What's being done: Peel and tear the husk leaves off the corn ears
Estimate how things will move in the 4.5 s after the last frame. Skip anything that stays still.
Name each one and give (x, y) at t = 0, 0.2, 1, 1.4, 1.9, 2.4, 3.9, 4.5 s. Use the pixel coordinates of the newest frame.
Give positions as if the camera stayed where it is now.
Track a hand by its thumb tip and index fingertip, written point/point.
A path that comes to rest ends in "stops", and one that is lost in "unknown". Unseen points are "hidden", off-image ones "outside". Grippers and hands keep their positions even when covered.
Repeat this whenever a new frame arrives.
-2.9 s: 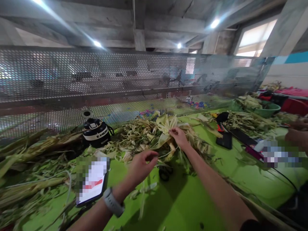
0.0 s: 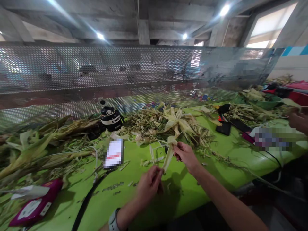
pale corn husk leaf: (169, 154) (170, 158) (157, 165) (158, 167) (158, 169) (159, 170) (124, 182) (144, 156)
left hand: (165, 172)/(162, 177) (158, 168)/(156, 181) (158, 160)/(158, 164) (159, 161)/(157, 167) (158, 162)/(158, 169) (159, 163)/(158, 169) (132, 167)/(135, 173) (144, 150)/(144, 153)
right hand: (170, 146)/(173, 150) (170, 149)/(174, 153) (156, 159)/(160, 160) (157, 161)/(160, 162) (158, 166)/(158, 169) (160, 168)/(160, 169) (184, 135)/(183, 132) (171, 151)/(172, 150)

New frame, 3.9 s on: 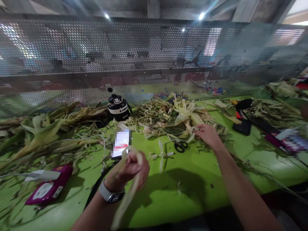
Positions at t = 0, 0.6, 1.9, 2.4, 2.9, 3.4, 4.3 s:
pale corn husk leaf: (133, 180) (154, 151) (148, 154) (151, 158) (152, 160) stops
black-handled scissors: (179, 145) (176, 144) (211, 156) (186, 157) stops
left hand: (142, 165)/(144, 169) (153, 145)/(153, 149) (156, 148)/(153, 160) (159, 151)/(154, 163) (161, 152)/(156, 167) stops
right hand: (196, 132)/(195, 127) (181, 147)/(182, 146) (212, 166)/(213, 158) (192, 172)/(190, 157) (189, 170)/(190, 160) (189, 165)/(191, 157) (191, 163)/(195, 160)

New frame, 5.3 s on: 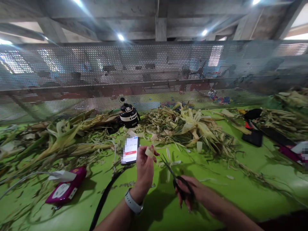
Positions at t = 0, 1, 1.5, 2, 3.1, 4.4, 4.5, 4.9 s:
pale corn husk leaf: (150, 153) (158, 164) (157, 161) (157, 159) (186, 168) (172, 158) (173, 159) (172, 160)
black-handled scissors: (175, 177) (180, 168) (186, 166) (195, 158) (197, 158) stops
left hand: (153, 148)/(151, 149) (165, 156)/(160, 155) (166, 154)/(161, 153) (169, 155)/(168, 156) (161, 147)/(162, 150) (174, 157)/(174, 158) (174, 158)/(174, 160) (175, 158)/(175, 162)
right hand: (176, 180)/(177, 192) (176, 171)/(179, 180) (181, 166)/(185, 172) (198, 159)/(196, 152) (185, 154)/(189, 156) (175, 154)/(172, 154) (176, 150)/(173, 152) (172, 155)/(172, 155)

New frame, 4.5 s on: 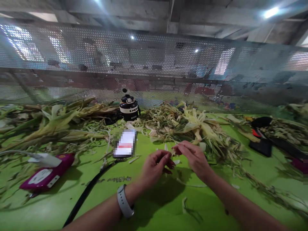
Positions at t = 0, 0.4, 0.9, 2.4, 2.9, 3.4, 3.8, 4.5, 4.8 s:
pale corn husk leaf: (172, 157) (169, 158) (170, 170) (169, 170) (167, 166) stops
right hand: (176, 147)/(172, 150) (171, 152)/(170, 152) (171, 153)/(172, 155) (172, 154)/(169, 155) stops

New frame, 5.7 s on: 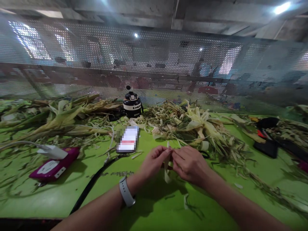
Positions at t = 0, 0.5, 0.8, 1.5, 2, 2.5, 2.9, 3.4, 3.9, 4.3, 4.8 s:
right hand: (173, 160)/(168, 152) (174, 154)/(168, 154) (175, 154)/(170, 153) (174, 156)/(170, 154) (174, 159)/(168, 153) (174, 154)/(168, 151) (174, 155)/(170, 153) (175, 153)/(171, 153) (174, 158)/(167, 150) (175, 155)/(169, 149) (175, 154)/(169, 150)

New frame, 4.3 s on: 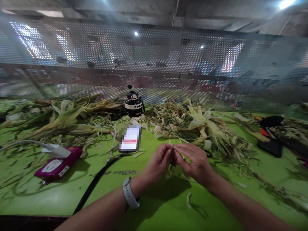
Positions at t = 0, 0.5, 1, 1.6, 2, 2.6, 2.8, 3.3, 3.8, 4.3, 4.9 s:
pale corn husk leaf: (171, 162) (172, 163) (171, 160) (172, 158) (173, 158) (175, 157) (175, 157) (176, 157) (171, 161) stops
left hand: (176, 149)/(175, 153) (176, 149)/(175, 154) (175, 149)/(173, 154) (176, 149)/(174, 155) (175, 151)/(175, 158) (174, 157)/(175, 159) (174, 159)/(175, 159) (175, 159)/(176, 160) (175, 151)/(175, 155) (175, 152)/(176, 157) (175, 147)/(174, 151)

